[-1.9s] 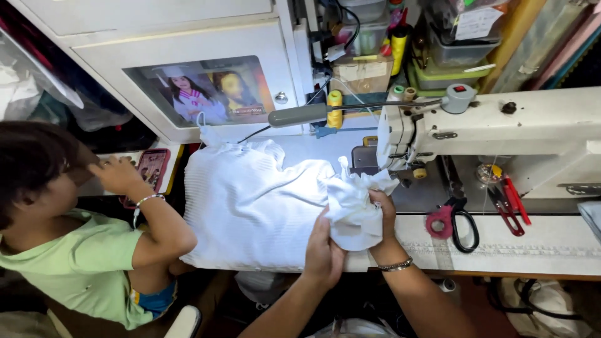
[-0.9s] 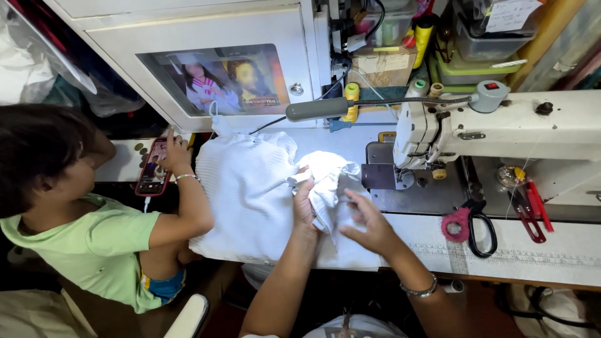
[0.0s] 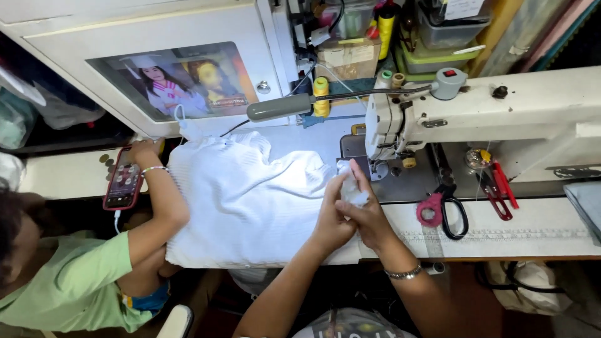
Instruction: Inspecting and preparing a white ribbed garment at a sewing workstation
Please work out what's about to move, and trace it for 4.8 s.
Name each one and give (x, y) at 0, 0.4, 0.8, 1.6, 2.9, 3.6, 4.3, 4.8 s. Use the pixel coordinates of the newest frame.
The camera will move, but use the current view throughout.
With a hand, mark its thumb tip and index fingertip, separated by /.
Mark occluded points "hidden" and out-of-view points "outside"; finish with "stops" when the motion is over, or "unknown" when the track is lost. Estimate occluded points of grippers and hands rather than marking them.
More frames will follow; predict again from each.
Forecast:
bundle of white fabric scraps: (352, 188) (369, 201) (385, 201) (416, 213) (530, 289) (512, 331) (416, 313) (453, 305)
small white fabric scrap: hidden hidden hidden (360, 283) (368, 284) (385, 304) hidden hidden
left hand: (359, 215)/(344, 171) (317, 187)/(319, 173) (339, 212)/(337, 196) (364, 282)/(370, 270) (374, 287)/(375, 287) (389, 303)/(389, 306) (408, 286)/(405, 286) (435, 278)/(433, 271)
right hand: (336, 203)/(354, 162) (384, 200)/(381, 189) (396, 192)/(390, 185) (432, 200)/(423, 191) (528, 292)/(512, 267) (515, 332)/(504, 307) (411, 302)/(422, 297) (470, 294)/(464, 281)

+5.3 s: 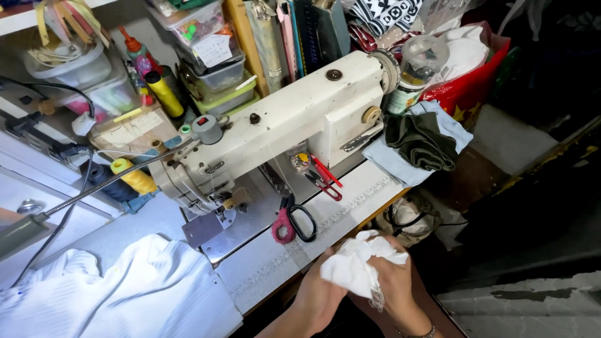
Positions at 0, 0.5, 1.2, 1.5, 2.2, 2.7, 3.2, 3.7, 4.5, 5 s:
bundle of white fabric scraps: (361, 265) (469, 208) (486, 148) (432, 142) (443, 158) (447, 152) (454, 142) (453, 125) (452, 129) (449, 121)
dark green folded fabric: (421, 141) (421, 141) (419, 130) (417, 118) (422, 126) (427, 122) (429, 120) (421, 122) (418, 127) (405, 127)
left hand: (341, 249)/(361, 246) (464, 204)/(459, 189) (414, 138)/(406, 123) (414, 119)/(411, 105) (441, 139)/(443, 122) (437, 132)/(437, 113) (445, 139)/(435, 110) (448, 147)/(431, 108) (436, 150)/(438, 136) (427, 157)/(427, 126)
right hand: (366, 256)/(371, 243) (454, 195)/(457, 185) (473, 139)/(481, 133) (427, 134)/(439, 127) (469, 138)/(475, 126) (453, 163)/(465, 152) (428, 159)/(432, 159) (420, 134)/(426, 121) (450, 151)/(462, 133) (431, 120)/(428, 108)

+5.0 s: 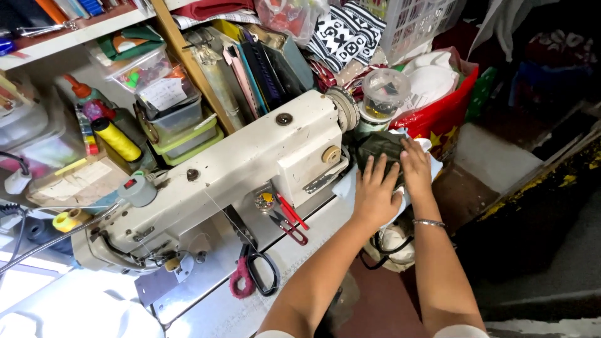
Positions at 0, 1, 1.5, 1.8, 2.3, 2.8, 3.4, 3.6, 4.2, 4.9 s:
bundle of white fabric scraps: (423, 150) (415, 178) (415, 178) (415, 178) hidden hidden hidden hidden hidden hidden
white ribbed garment: (80, 319) (80, 319) (80, 319) (80, 319) (80, 319) outside outside outside outside outside
dark green folded fabric: (381, 154) (401, 151) stops
left hand: (399, 191)/(397, 159) (315, 317)/(329, 284) outside/(205, 335) outside outside (114, 307)/(98, 289) (100, 308)/(88, 302) (30, 322)/(29, 305) (79, 335)/(78, 314) outside/(64, 312)
right hand: (403, 150)/(401, 137) (460, 154)/(448, 136) (444, 182)/(455, 172) unknown

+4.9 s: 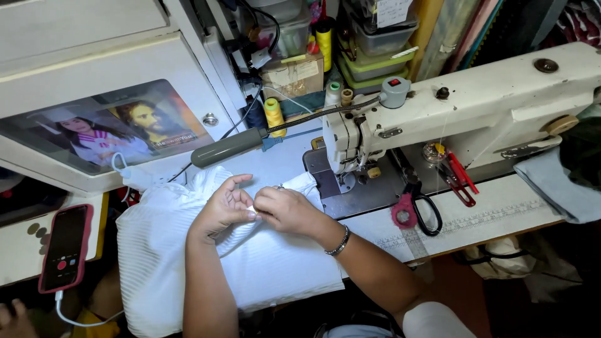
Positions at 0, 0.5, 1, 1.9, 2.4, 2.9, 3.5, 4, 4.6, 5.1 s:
left hand: (259, 219)/(252, 177) (246, 194)/(235, 170) (265, 186)/(264, 178) (288, 167)/(288, 164) (284, 167)/(289, 164) (288, 171)/(287, 162) (300, 184)/(302, 179) (280, 179)/(279, 169) (284, 190)/(285, 170) (287, 192)/(292, 175)
right hand: (257, 215)/(259, 211) (314, 211)/(315, 216) (441, 153)/(446, 157) (301, 180)/(300, 178) (300, 179)/(305, 184) (434, 162)/(433, 165) (363, 201)/(358, 196) (286, 195)/(284, 180) (295, 190)/(289, 181) (319, 192)/(320, 191)

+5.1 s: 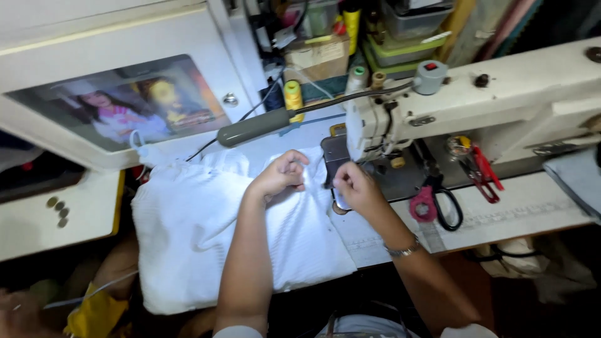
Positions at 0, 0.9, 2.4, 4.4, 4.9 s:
left hand: (303, 181)/(308, 163) (298, 170)/(304, 163) (299, 167)/(304, 164) (332, 270)/(331, 266) (315, 252)/(318, 251)
right hand: (335, 183)/(336, 181) (394, 190)/(389, 189) (335, 223)/(336, 226) unknown

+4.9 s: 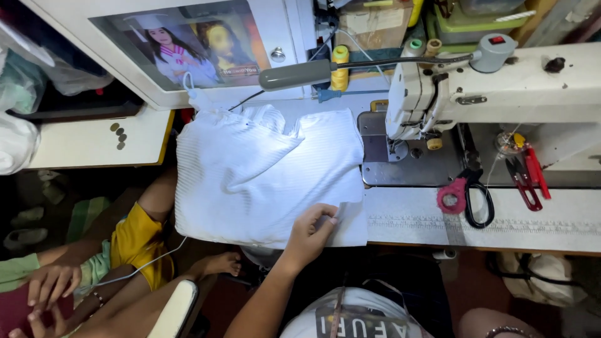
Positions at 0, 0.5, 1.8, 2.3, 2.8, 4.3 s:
left hand: (335, 219)/(338, 218) (340, 239)/(341, 237) (328, 258)/(326, 216) (283, 202)/(287, 199) (283, 209)/(288, 199) (343, 241)/(344, 216)

